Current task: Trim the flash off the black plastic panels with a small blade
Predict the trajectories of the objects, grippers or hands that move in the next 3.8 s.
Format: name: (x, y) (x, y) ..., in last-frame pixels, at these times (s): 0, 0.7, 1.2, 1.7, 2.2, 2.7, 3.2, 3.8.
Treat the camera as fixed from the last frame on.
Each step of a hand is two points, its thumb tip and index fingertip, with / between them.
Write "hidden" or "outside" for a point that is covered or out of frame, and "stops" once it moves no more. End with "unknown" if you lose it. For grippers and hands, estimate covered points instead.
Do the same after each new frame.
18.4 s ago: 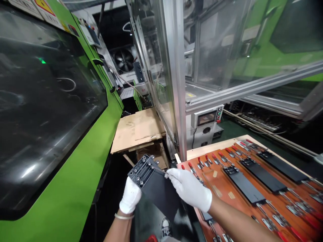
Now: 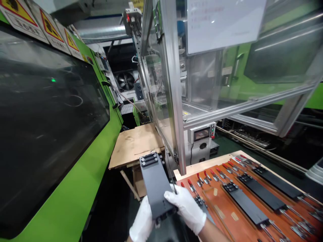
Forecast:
black plastic panel: (157, 187) (141, 180) (142, 178) (141, 180) (140, 182) (135, 183) (136, 188) (150, 197)
small thin metal blade: (175, 189) (167, 193) (166, 191) (162, 198) (163, 195) (150, 221) (167, 210) (167, 217)
left hand: (158, 189)/(164, 194) (153, 200)/(156, 193) (156, 197)/(158, 191) unknown
right hand: (163, 194)/(160, 193) (169, 196)/(164, 194) (170, 195)/(164, 195) (169, 199)/(162, 202) (173, 202)/(166, 205) (161, 227)/(157, 231) (175, 215)/(165, 215) (179, 214)/(179, 223)

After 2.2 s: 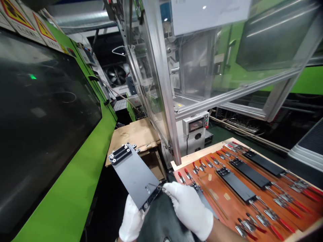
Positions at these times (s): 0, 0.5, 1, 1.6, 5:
black plastic panel: (135, 177) (131, 179) (132, 183) (146, 190) (127, 183)
small thin metal blade: (159, 187) (147, 212) (163, 201) (164, 207) (162, 196)
left hand: (148, 196)/(150, 188) (149, 195)/(153, 191) (139, 201)/(143, 208) (149, 210)/(141, 219) (144, 202)/(143, 196)
right hand: (169, 192)/(163, 196) (158, 216)/(155, 220) (170, 204)/(161, 205) (175, 203)/(175, 211) (171, 205)/(170, 213)

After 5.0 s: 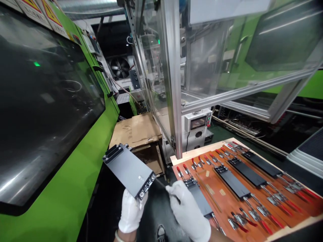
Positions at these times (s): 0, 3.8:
left hand: (145, 189)/(144, 184) (150, 194)/(148, 185)
right hand: (171, 193)/(170, 200) (175, 188)/(165, 188)

